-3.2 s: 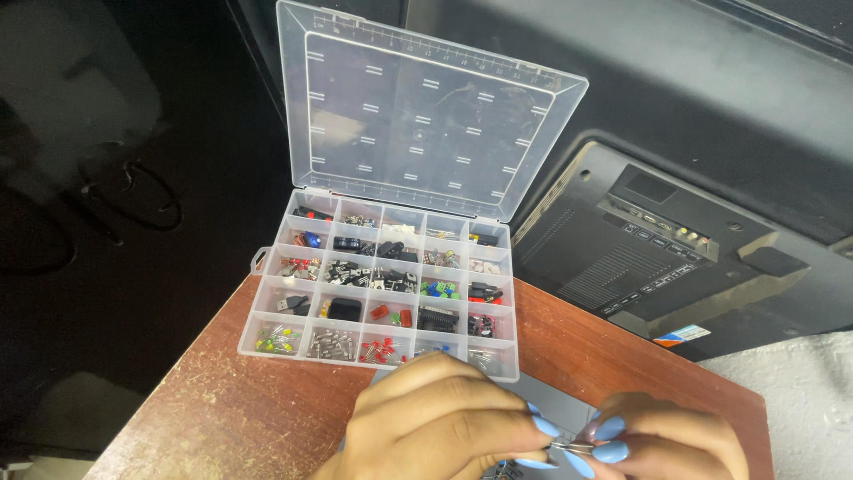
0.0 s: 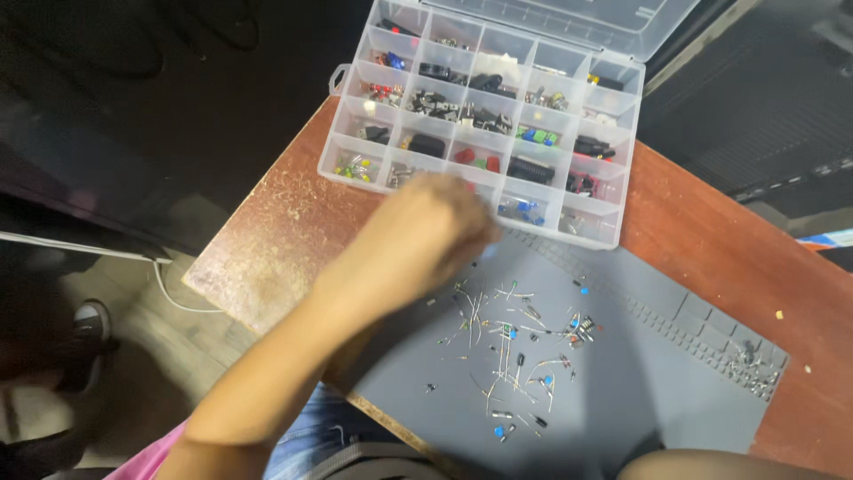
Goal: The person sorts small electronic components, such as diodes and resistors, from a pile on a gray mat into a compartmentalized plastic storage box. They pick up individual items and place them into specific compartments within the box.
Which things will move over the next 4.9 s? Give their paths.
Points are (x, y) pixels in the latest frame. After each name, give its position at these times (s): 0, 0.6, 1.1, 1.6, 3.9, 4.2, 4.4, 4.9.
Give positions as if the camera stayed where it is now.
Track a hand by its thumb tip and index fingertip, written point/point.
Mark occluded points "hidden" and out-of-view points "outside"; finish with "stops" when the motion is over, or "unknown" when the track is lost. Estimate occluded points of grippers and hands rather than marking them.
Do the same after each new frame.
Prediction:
small wire-lead resistor: hidden hidden (518, 346) (556, 364) hidden hidden hidden hidden
small wire-lead resistor: hidden hidden hidden hidden (492, 296) (506, 303) (520, 321) (527, 314)
left hand: (480, 238)/(477, 242) (451, 310)/(446, 302) (498, 342)/(494, 336) (528, 391)/(527, 345) (459, 299)/(452, 292) (476, 303)/(465, 304) (496, 322)/(487, 323) (493, 323)/(482, 337)

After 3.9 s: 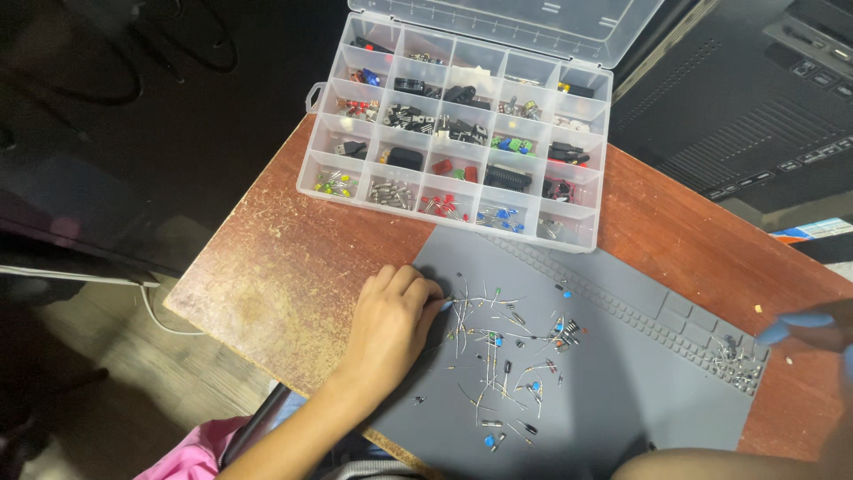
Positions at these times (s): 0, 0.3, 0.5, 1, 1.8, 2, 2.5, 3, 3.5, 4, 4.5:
small wire-lead resistor: (475, 300) (484, 306) (495, 322) (502, 315) hidden hidden hidden hidden hidden hidden hidden
small wire-lead resistor: hidden hidden hidden hidden hidden hidden hidden hidden (444, 310) (457, 327) (446, 351)
left hand: (442, 305)/(435, 298) (455, 308)/(445, 309) (471, 324)/(463, 326) (470, 326)/(461, 341) (498, 151)/(495, 164) (471, 84)/(488, 89) (506, 96)/(529, 88) (411, 329)/(418, 319) (432, 321)/(438, 297) (447, 309)/(445, 303) (434, 349)/(435, 349)

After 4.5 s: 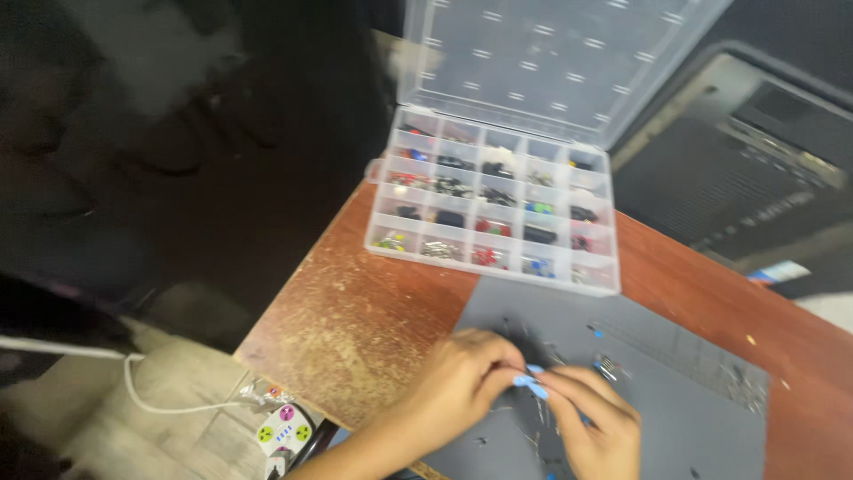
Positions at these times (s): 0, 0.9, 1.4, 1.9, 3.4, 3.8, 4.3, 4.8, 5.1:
small wire-lead resistor: (525, 375) (562, 399) (566, 402) (567, 383) hidden hidden hidden hidden hidden
left hand: (522, 371)/(519, 372) (551, 392)/(552, 388) (560, 397)/(558, 395) (559, 391)/(564, 370) (520, 147)/(531, 151) (541, 198)/(539, 200) (502, 322)/(510, 312) (499, 322)/(497, 326) (495, 337)/(500, 322)
right hand: (547, 387)/(536, 377) (577, 406)/(567, 400) (579, 408)/(569, 401) (579, 388)/(572, 387) (624, 380)/(605, 384) (664, 353)/(650, 345) (608, 366)/(588, 357) (569, 393)/(553, 385) (542, 386)/(534, 381)

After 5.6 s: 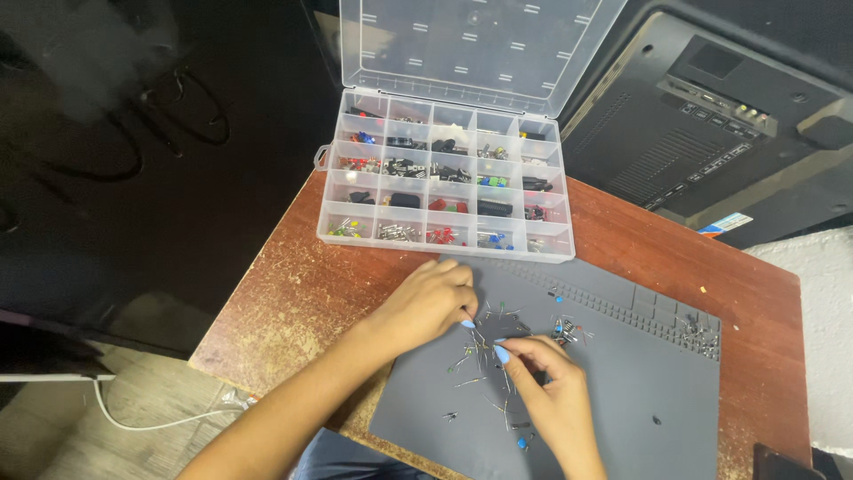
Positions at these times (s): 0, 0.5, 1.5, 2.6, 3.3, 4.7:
small wire-lead resistor: (481, 336) (510, 338) (531, 363) (547, 357) (551, 331) hidden
left hand: (469, 318)/(468, 319) (496, 333)/(501, 331) (521, 362)/(523, 357) (531, 335)/(525, 346) (548, 312)/(533, 325) (505, 224)/(504, 227)
right hand: (503, 356)/(497, 350) (519, 348)/(511, 338) (547, 359)/(535, 361) (567, 352)/(550, 359) (564, 332)/(553, 335) (571, 348)/(578, 335)

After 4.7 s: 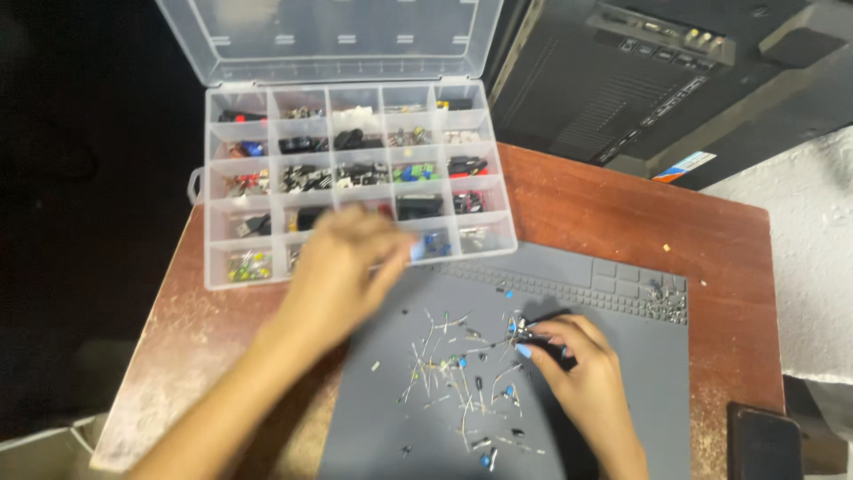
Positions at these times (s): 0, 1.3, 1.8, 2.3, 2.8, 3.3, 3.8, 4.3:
beige resistor with long leads: hidden hidden hidden (419, 374) (422, 377) (425, 383) (435, 386) (443, 423)
left hand: (413, 247)/(415, 247) (427, 374)/(433, 373) (288, 267)/(301, 262) (403, 372)/(410, 353) (406, 366)/(394, 363) (400, 383)/(397, 383) (422, 409)/(424, 371) (428, 426)/(435, 419)
right hand: (526, 350)/(531, 335) (447, 383)/(444, 378) (504, 376)/(500, 371) (464, 399)/(458, 389) (459, 403)/(455, 391) (450, 387)/(444, 385) (456, 389)/(448, 390) (457, 423)/(452, 411)

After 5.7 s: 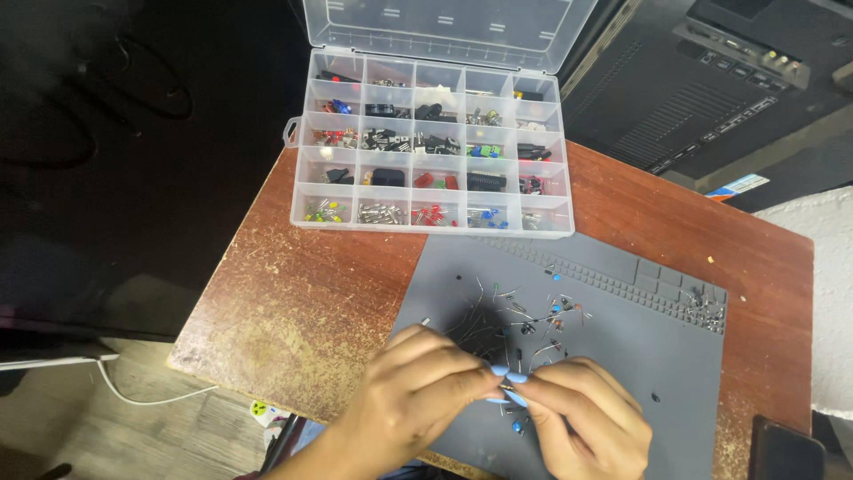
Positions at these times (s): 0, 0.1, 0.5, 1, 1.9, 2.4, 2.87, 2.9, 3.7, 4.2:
beige resistor with long leads: (505, 385) (508, 388) (508, 388) (504, 383) (495, 368) hidden hidden hidden hidden hidden
left hand: (493, 392)/(496, 377) (485, 393)/(501, 381) (474, 390)/(495, 381) (467, 388)/(484, 374) (481, 387)/(485, 352) (449, 192)/(456, 197) (466, 93)/(475, 93) (466, 95)/(475, 94) (507, 289)/(505, 281) (478, 296)/(489, 296)
right hand: (524, 383)/(515, 382) (527, 378)/(518, 383) (532, 384)/(521, 382) (518, 392)/(527, 367) (516, 366)/(510, 368) (573, 310)/(570, 311) (591, 299)/(590, 296) (591, 300)/(591, 296) (580, 303)/(579, 301) (576, 309)/(574, 305)

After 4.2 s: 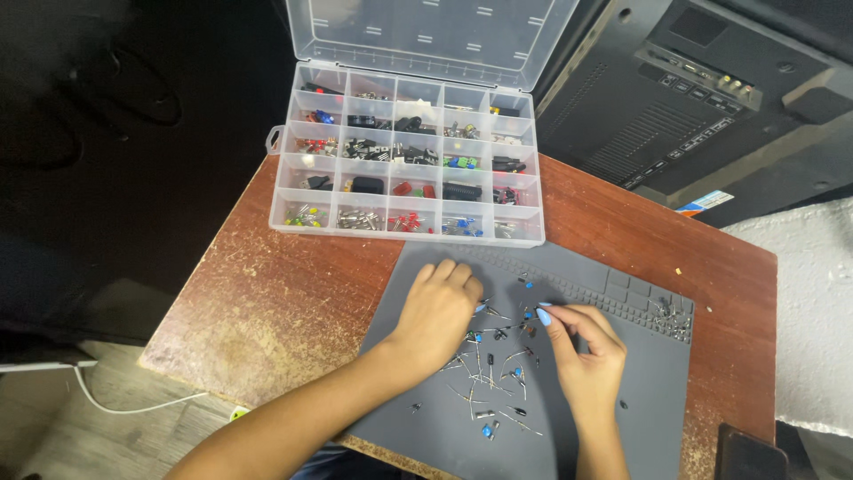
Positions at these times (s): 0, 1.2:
left hand: (455, 303)/(465, 303) (480, 383)/(469, 354)
right hand: (545, 315)/(543, 311) (500, 358)/(494, 355)

